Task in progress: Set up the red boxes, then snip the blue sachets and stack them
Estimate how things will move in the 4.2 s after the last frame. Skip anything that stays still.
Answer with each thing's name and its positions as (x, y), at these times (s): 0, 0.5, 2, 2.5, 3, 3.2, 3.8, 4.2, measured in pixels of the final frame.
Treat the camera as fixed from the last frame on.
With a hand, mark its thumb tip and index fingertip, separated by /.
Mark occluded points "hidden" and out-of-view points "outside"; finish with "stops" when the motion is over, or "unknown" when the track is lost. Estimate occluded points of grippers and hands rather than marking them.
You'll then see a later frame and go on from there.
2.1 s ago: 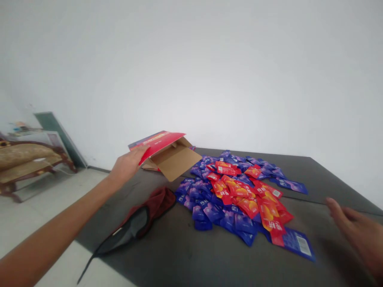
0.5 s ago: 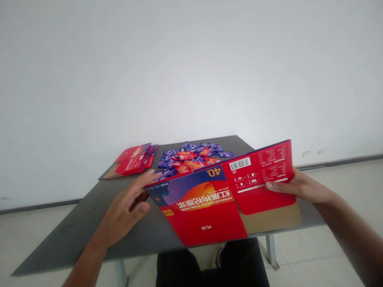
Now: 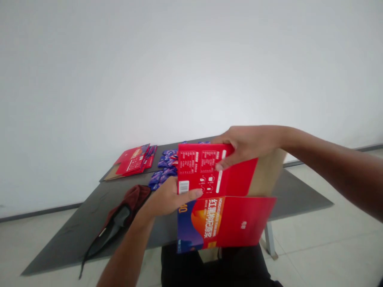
red cardboard box: (221, 195) (197, 155) (247, 192) (272, 173) (257, 142) (258, 135) (241, 132) (236, 130)
left hand: (197, 191)/(199, 181) (173, 177)/(168, 168) (221, 221)/(206, 183) (266, 187)/(242, 169) (253, 142)/(239, 135) (255, 132)/(242, 126) (239, 129)/(230, 125) (233, 136)/(225, 133)
right hand: (230, 158)/(221, 151) (257, 160)/(257, 143) unknown

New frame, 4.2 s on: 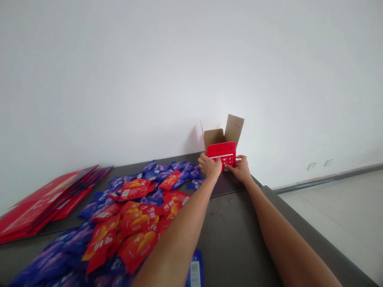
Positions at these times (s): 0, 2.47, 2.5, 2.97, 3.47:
red cardboard box: (221, 149) (212, 146) stops
red cardboard box: (42, 199) hidden hidden (56, 185) (74, 133)
right hand: (225, 165)/(235, 159) (227, 193)/(228, 189) (227, 193)/(228, 189) unknown

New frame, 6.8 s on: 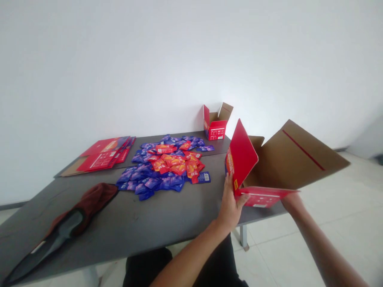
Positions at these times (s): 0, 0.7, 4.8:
red cardboard box: (263, 171) (237, 137) (227, 132)
red cardboard box: (99, 155) (99, 155) (114, 120)
left hand: (247, 194)/(232, 174) (231, 149)/(223, 143) (51, 159)/(68, 143)

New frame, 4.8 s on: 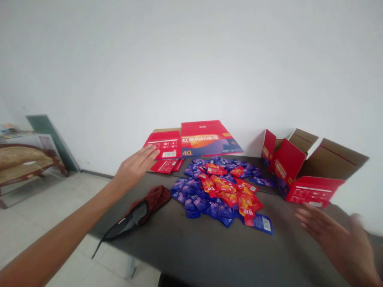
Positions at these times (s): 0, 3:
red cardboard box: (191, 142) (377, 241)
left hand: (149, 163)/(159, 153) (365, 284)/(324, 239)

